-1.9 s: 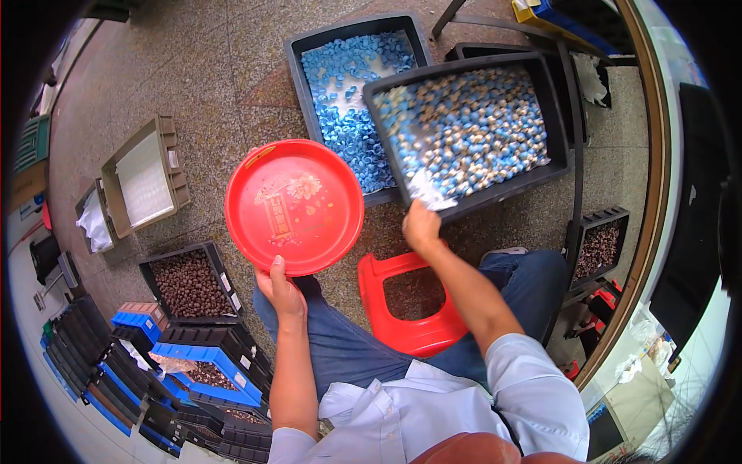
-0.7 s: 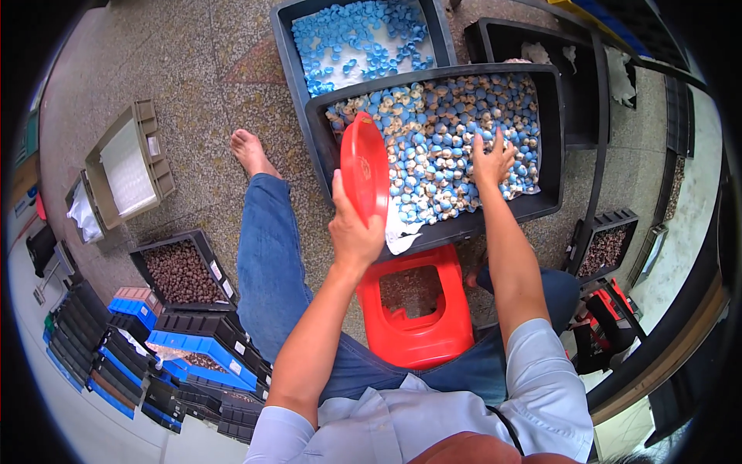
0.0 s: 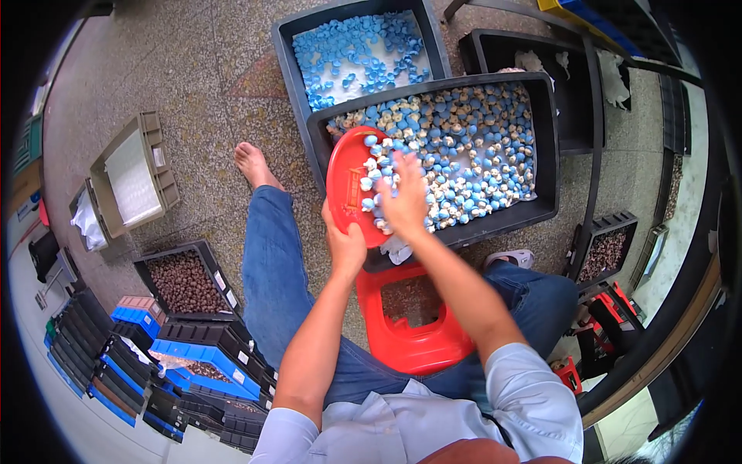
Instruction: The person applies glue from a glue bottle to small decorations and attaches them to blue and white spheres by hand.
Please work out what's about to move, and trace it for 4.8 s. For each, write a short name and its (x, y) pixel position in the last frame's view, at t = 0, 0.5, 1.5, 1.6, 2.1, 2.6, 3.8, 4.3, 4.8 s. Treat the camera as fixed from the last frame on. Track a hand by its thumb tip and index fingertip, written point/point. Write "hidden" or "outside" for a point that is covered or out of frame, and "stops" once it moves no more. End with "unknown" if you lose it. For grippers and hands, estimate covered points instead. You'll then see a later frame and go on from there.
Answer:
round red plastic plate: (362, 187) (376, 190) (375, 185) (375, 185) (369, 186) (370, 187) (379, 190) (403, 212) (407, 280)
batch of blue and white spheres: (381, 180) (398, 177) (395, 178) (393, 178) (394, 178) (378, 176) (387, 175) (405, 182) (409, 243)
left hand: (354, 225)/(334, 194) (367, 232)/(346, 207) (354, 219)/(343, 197) (355, 220)/(343, 198) (352, 221)/(339, 199) (355, 224)/(342, 203) (367, 229)/(360, 207) (378, 238)/(375, 203) (362, 300)/(367, 253)
right hand: (391, 172)/(411, 148) (454, 109)/(479, 94) (496, 164)/(519, 161) (483, 163)/(504, 162) (434, 165)/(453, 161) (386, 183)/(400, 161) (405, 169)/(415, 155) (391, 217)/(414, 182) (511, 249)/(480, 216)

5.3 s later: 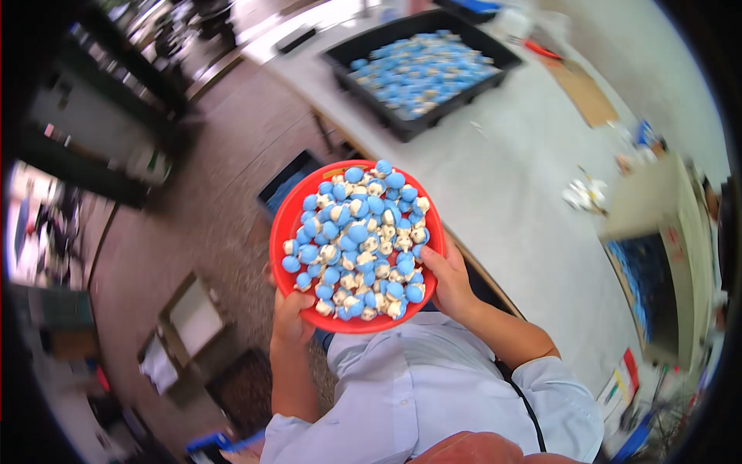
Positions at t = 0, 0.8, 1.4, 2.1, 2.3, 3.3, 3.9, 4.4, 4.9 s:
round red plastic plate: (357, 246) (624, 358) (648, 352) (609, 354) (547, 345) (480, 124) stops
black bin of spheres with white liner: (344, 209) (344, 209) (344, 209) (344, 209) (344, 209) (324, 223) (324, 186) (294, 200) (294, 200)
batch of blue and white spheres: (359, 241) (629, 346) hidden hidden hidden hidden hidden hidden hidden
left hand: (311, 297)/(309, 252) (408, 241)/(406, 206) (404, 237)/(399, 206) (402, 239)/(399, 214) (387, 255)/(385, 235) (307, 279)/(296, 289) (318, 238)/(311, 239) (300, 237)/(292, 237) (281, 251)/(257, 234)
right hand: (423, 244)/(414, 222) (636, 386)/(636, 375) (654, 370)/(655, 364) (614, 397)/(619, 378) (578, 381)/(579, 359) (391, 271)/(393, 212) (407, 285)/(404, 227) (392, 268)/(384, 215) (351, 248)/(351, 202)

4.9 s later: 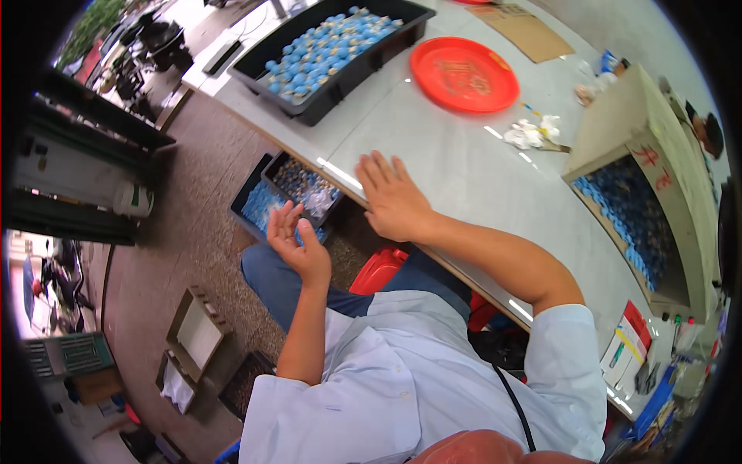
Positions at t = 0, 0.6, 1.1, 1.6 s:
left hand: (302, 221)/(275, 208) (273, 245)/(265, 244) (329, 197)/(308, 176) (396, 172)/(388, 145)
right hand: (368, 209)/(361, 164) (372, 209)/(363, 163) (369, 211)/(363, 167) (454, 276)/(462, 270)

